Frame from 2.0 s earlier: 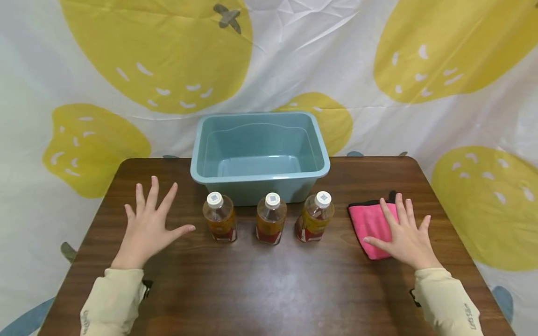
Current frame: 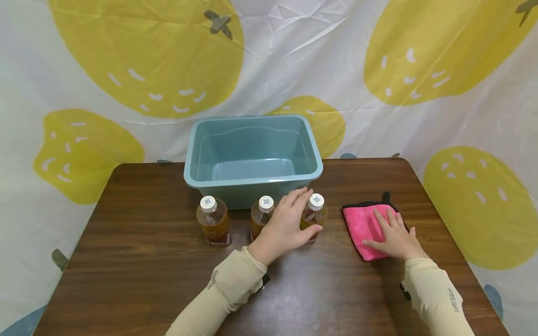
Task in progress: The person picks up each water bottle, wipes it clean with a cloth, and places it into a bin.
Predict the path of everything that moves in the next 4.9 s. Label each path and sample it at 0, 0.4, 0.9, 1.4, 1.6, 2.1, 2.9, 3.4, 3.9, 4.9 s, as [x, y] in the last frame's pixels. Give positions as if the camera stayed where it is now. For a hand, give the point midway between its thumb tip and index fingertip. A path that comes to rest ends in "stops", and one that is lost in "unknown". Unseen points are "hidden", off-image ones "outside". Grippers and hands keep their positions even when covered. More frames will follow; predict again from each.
pink cloth with black trim: [371, 230] [371, 230] [371, 230] [371, 230] [371, 230] [370, 231] [363, 231] [363, 225] [353, 219] [338, 217]
right hand: [365, 223] [365, 224] [364, 225] [363, 226] [363, 226] [362, 228] [363, 229] [366, 223] [353, 220] [332, 217]

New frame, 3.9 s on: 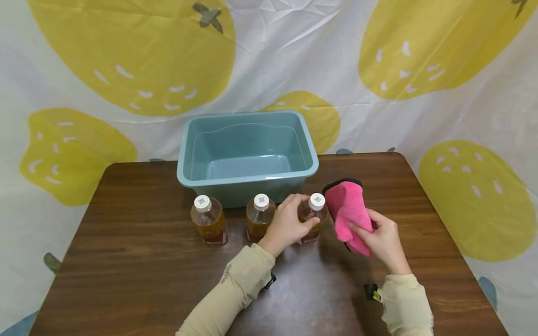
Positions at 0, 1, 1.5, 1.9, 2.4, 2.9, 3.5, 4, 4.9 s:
pink cloth with black trim: [350, 216] [335, 214] [335, 219] [331, 231] [335, 223] [337, 214] [333, 232] [335, 210] [337, 222]
right hand: [349, 216] [328, 214] [330, 222] [325, 230] [329, 224] [331, 216] [326, 231] [331, 214] [331, 225]

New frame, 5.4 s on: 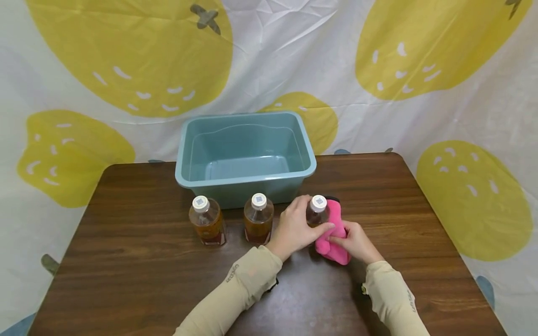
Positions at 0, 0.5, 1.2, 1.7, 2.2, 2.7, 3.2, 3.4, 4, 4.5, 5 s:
pink cloth with black trim: [334, 231] [341, 234] [347, 219] [339, 211] [336, 212] [337, 222] [334, 233] [334, 234] [335, 212] [340, 217] [336, 237]
right hand: [327, 232] [335, 234] [343, 223] [334, 212] [332, 215] [333, 225] [328, 233] [327, 232] [332, 215] [336, 224] [329, 236]

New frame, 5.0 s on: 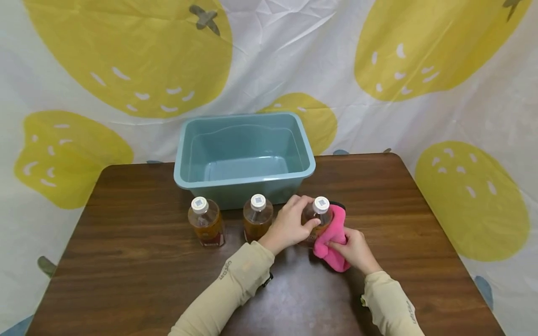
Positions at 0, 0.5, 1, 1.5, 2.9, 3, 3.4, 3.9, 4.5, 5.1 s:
pink cloth with black trim: [335, 237] [339, 217] [338, 215] [334, 236] [342, 215] [341, 211] [335, 209] [336, 216] [331, 235] [335, 226]
right hand: [328, 236] [334, 221] [334, 219] [328, 235] [338, 218] [336, 214] [330, 213] [330, 219] [327, 236] [330, 228]

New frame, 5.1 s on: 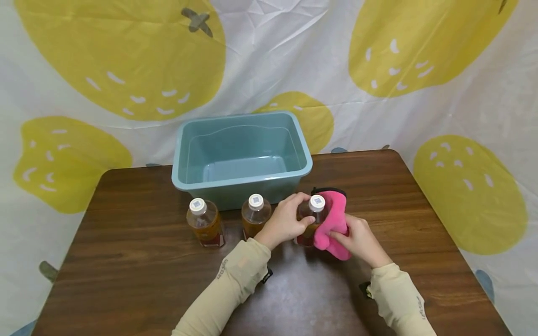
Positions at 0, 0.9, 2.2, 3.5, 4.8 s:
pink cloth with black trim: [334, 223] [330, 234] [330, 232] [339, 216] [332, 230]

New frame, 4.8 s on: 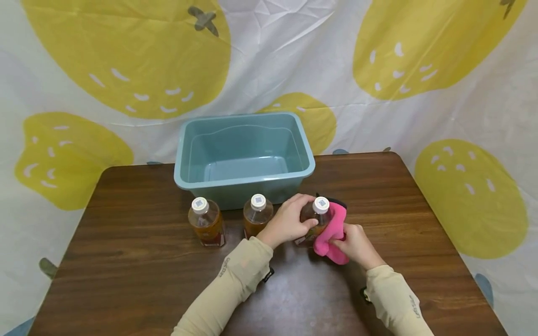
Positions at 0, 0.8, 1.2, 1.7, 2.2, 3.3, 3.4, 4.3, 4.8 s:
pink cloth with black trim: [333, 231] [332, 213] [333, 223] [328, 239] [333, 217] [329, 240] [331, 238] [357, 223] [357, 238]
right hand: [329, 235] [331, 218] [334, 229] [327, 239] [332, 221] [327, 238] [327, 237] [358, 228] [355, 234]

